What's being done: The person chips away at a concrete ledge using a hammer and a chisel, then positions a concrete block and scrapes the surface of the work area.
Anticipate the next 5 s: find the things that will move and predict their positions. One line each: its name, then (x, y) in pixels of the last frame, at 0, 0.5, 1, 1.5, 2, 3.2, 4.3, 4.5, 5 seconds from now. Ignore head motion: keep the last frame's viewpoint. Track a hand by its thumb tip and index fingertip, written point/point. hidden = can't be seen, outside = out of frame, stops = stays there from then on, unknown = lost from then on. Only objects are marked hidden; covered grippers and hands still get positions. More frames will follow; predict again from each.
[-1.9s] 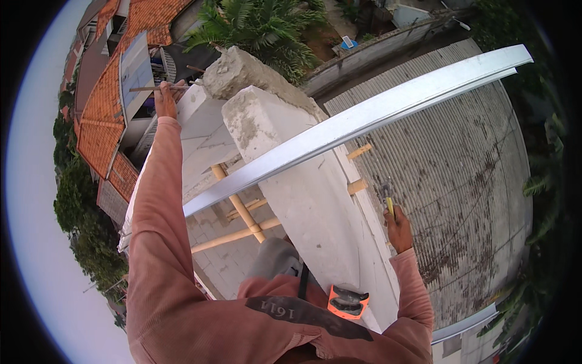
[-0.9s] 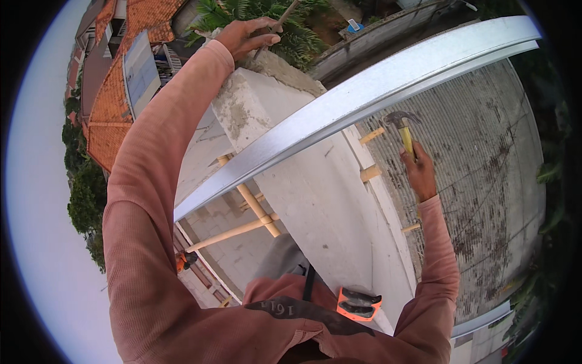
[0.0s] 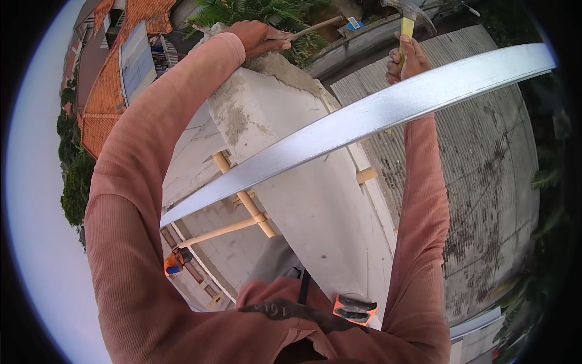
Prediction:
yellow-handled claw hammer: (405, 44) (425, 42) (386, 53) (414, 43) (399, 46) (421, 59) (423, 55) (439, 55) (379, 87)
left hand: (287, 48)/(283, 40) (289, 43)/(280, 44) (291, 43)/(279, 46) (290, 45)/(282, 43) (289, 45)/(285, 38) (288, 33)/(284, 35) (289, 41)/(283, 38) (285, 43)/(282, 41) (287, 49)/(286, 44)
right hand: (409, 39)/(401, 35) (423, 33)/(414, 29) (382, 37)/(378, 38) (405, 35)/(398, 34) (414, 38)/(406, 36) (422, 44)/(416, 38) (424, 34)/(415, 33) (441, 41)/(434, 36) (391, 74)/(385, 71)

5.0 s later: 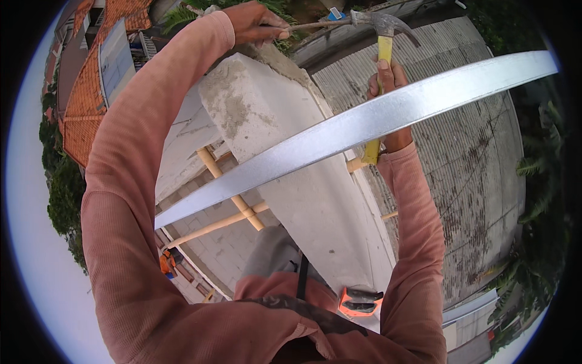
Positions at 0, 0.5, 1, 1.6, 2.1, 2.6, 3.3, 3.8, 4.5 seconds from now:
yellow-handled claw hammer: (384, 77) (412, 81) (424, 89) (412, 85) (432, 83) (398, 86) (381, 95) (416, 91) (388, 83)
left hand: (288, 36)/(284, 30) (289, 37)/(282, 34) (284, 38)/(282, 33) (279, 36)/(282, 33) (283, 37)/(280, 36) (280, 40)/(279, 37) (273, 44)/(273, 41) (278, 40)/(273, 36) (277, 38)/(274, 36)
right hand: (397, 65)/(389, 61) (406, 74)/(400, 68) (401, 83)/(398, 74) (407, 78)/(395, 79) (416, 77)/(425, 69) (396, 84)/(388, 80) (387, 88)/(377, 90) (409, 87)/(398, 85) (394, 72)/(384, 73)

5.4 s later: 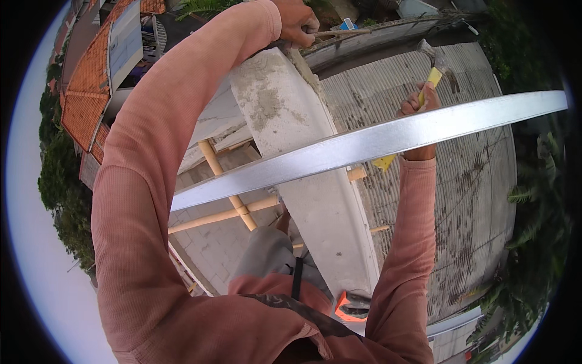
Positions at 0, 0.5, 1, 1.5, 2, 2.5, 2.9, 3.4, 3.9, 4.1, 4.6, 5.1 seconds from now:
thin metal chisel: (327, 34) (326, 32) (331, 45) (328, 37) (325, 39) (325, 38) (325, 40) (323, 43) (322, 43) (317, 45) (333, 6) (339, 2)
yellow-handled claw hammer: (423, 96) (433, 106) (419, 120) (420, 105) (413, 96) (417, 105) (398, 99) (388, 100) (404, 103) (348, 110) (405, 162) (404, 138)
left hand: (306, 41)/(294, 39) (306, 41)/(304, 33) (307, 53)/(306, 45) (306, 45)/(305, 41) (306, 46)/(300, 43) (306, 45)/(297, 41) (303, 46)/(294, 41) (302, 50)/(296, 44) (301, 53)/(295, 46) (299, 48)/(287, 41) (328, 13)/(323, 21) (324, 12)/(325, 12)
right hand: (420, 85)/(410, 87) (444, 96)/(433, 93) (428, 112)/(413, 110) (432, 97)/(417, 93) (416, 85)/(403, 91) (435, 93)/(415, 93) (412, 94)/(397, 97) (400, 90)/(389, 93) (417, 87)/(402, 95) (354, 97)/(353, 111) (408, 142)/(405, 147) (407, 126)/(399, 133)

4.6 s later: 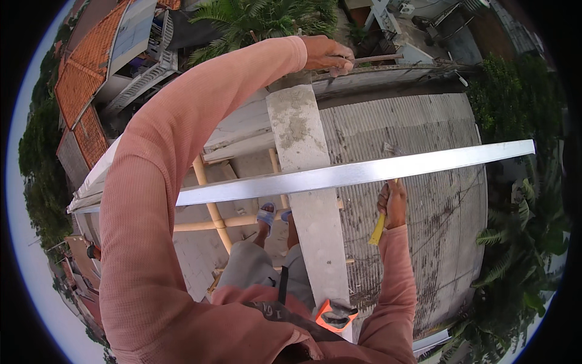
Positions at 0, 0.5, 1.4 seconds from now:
yellow-handled claw hammer: (387, 193) (389, 174) (423, 104)
right hand: (393, 177)/(389, 181) (393, 164)/(385, 169) (425, 95)/(412, 97)

